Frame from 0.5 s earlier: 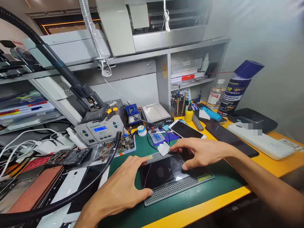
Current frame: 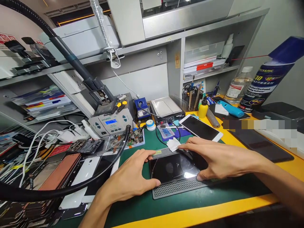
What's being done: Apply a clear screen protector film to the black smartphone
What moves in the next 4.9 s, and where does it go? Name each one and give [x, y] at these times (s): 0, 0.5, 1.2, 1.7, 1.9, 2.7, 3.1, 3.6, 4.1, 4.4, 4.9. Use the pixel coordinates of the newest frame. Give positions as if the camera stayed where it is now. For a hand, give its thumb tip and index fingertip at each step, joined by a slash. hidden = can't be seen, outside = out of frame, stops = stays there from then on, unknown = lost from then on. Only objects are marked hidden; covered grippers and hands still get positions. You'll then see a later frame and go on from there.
left hand: [157, 181]/[157, 154] [154, 173]/[156, 155] [158, 184]/[158, 159] [158, 185]/[158, 160] [158, 185]/[159, 157] [158, 185]/[158, 161] stops

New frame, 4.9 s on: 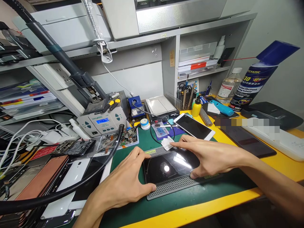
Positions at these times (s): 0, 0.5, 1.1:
right hand: [194, 179]/[171, 143] [194, 178]/[172, 143] [195, 178]/[177, 153]

